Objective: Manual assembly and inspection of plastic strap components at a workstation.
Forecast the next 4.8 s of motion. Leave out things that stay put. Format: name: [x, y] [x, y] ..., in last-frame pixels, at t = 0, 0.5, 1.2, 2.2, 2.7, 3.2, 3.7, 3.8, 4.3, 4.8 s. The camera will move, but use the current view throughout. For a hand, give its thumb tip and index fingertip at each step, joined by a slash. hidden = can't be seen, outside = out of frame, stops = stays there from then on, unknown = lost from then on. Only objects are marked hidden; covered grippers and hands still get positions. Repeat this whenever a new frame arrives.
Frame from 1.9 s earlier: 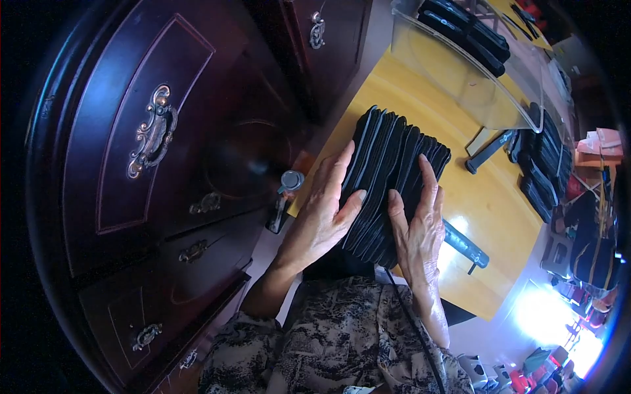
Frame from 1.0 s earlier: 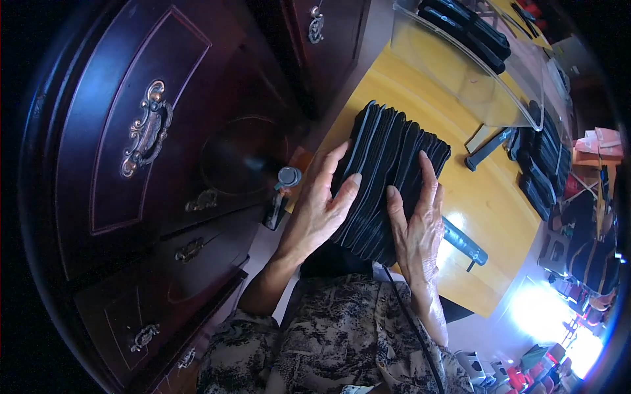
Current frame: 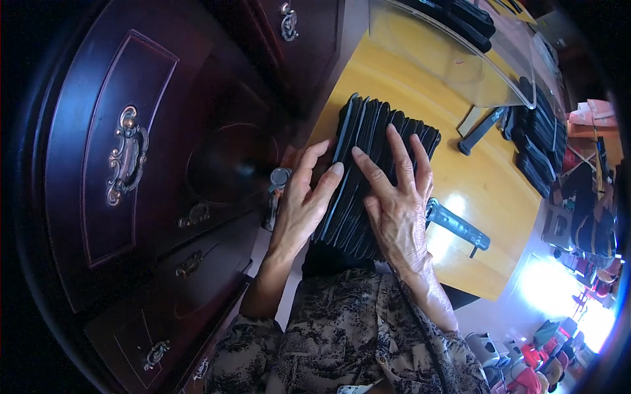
stack of black fabric pads: [371, 173] [370, 174] [370, 174] [380, 162] [386, 112] [394, 92] [419, 84] [418, 83] [412, 76] [408, 74]
left hand: [337, 166]/[330, 145] [341, 171]/[335, 146] [332, 164]/[337, 146] [344, 164]/[341, 135] [371, 105]/[364, 74] [401, 88]/[387, 61] [421, 74]/[400, 52] [421, 71]/[399, 50] [356, 23]/[321, 17] [367, 42]/[315, 47]
right hand: [372, 197]/[359, 154] [362, 182]/[359, 152] [387, 179]/[400, 152] [412, 194]/[420, 150] [427, 107]/[403, 98] [431, 90]/[416, 91] [462, 118]/[482, 97] [432, 142]/[483, 100] [431, 139]/[467, 95] [440, 125]/[473, 78]

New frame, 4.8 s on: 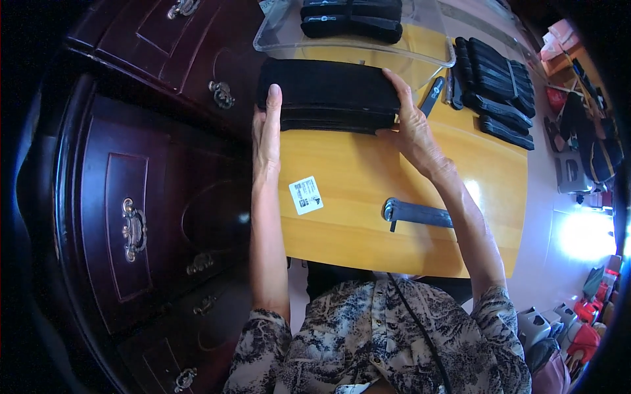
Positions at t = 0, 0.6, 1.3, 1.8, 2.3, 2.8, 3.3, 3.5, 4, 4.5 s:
dark gray strap bundle with logo: [431, 98] [431, 98] [431, 98] [431, 98] [431, 98] [431, 98] [431, 98] [431, 98] [431, 98] [431, 129]
left hand: [274, 89]/[255, 102] [261, 72]/[250, 84] [272, 97]/[238, 96] [284, 94]/[249, 91] [281, 97]/[255, 91] [270, 101]/[247, 95] [301, 162]/[275, 140] [368, 179]/[358, 155] [398, 137]/[380, 122] [395, 156]/[388, 152]
right hand: [382, 126]/[386, 69] [363, 119]/[384, 88] [360, 123]/[385, 94] [362, 122]/[384, 90] [366, 130]/[381, 106] [376, 130]/[391, 94] [479, 181]/[484, 169] [502, 207]/[499, 199] [496, 226]/[495, 220] [498, 225]/[497, 220]

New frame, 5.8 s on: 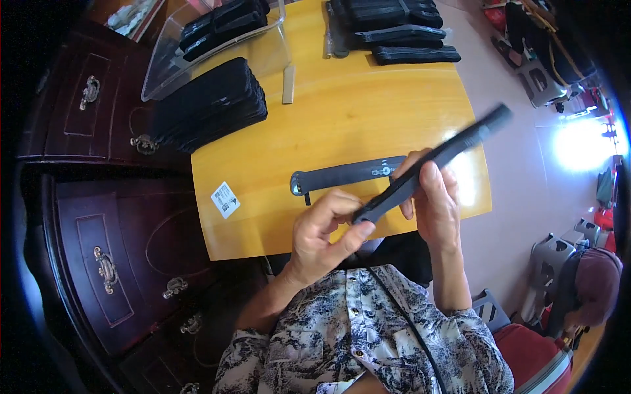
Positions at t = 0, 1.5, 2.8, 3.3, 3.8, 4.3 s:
dark gray strap bundle with logo: [434, 163] [390, 151] [372, 150] [354, 144] [348, 149] [358, 146]
left hand: [369, 229]/[362, 216] [390, 207]/[385, 192] [358, 201]/[353, 195] [330, 189]/[333, 178] [331, 191]/[333, 183] [337, 188]/[341, 181]
right hand: [431, 158]/[395, 173] [404, 206]/[403, 196] [372, 202]/[373, 196] [348, 186]/[361, 183] [341, 195]/[351, 183] [352, 197]/[365, 184]

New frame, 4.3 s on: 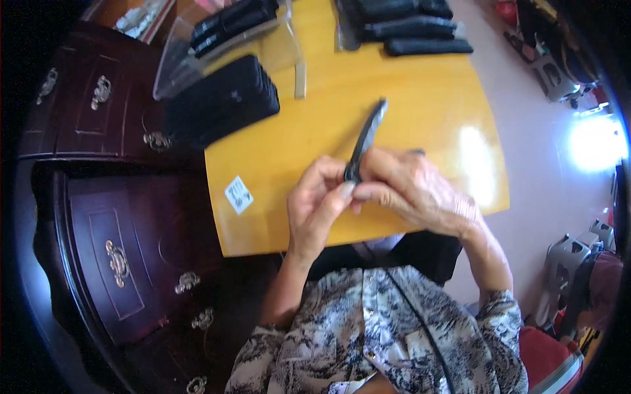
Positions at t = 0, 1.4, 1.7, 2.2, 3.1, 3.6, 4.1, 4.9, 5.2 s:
dark gray strap bundle with logo: [366, 140] [379, 127] [441, 117] [566, 76] [543, 162] [406, 142] [391, 143] [383, 148] [383, 147]
single dark gray strap: hidden hidden [413, 163] [394, 167] [318, 63] [318, 73] stops
left hand: [347, 184]/[350, 177] [361, 171]/[365, 171] [393, 193]/[394, 189] [332, 242]/[335, 236] [305, 103]/[299, 94] [412, 183]/[414, 164] [376, 192]/[371, 174] [358, 198]/[354, 184] [349, 191]/[345, 180]
right hand: [361, 193]/[376, 180] [362, 178]/[381, 157] [473, 71]/[442, 83] unknown

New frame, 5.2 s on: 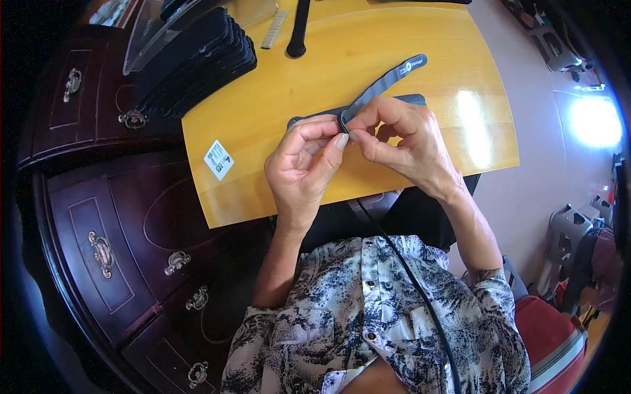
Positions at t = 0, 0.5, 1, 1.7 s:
dark gray strap bundle with logo: [380, 88] [372, 69] [369, 66] [354, 47]
left hand: [342, 140]/[336, 127] [331, 119]/[325, 105] [333, 110]/[333, 99] [355, 88]/[352, 87]
right hand: [357, 134]/[361, 126] [339, 117]/[350, 111] [350, 113]/[356, 110] [362, 90]/[359, 74]

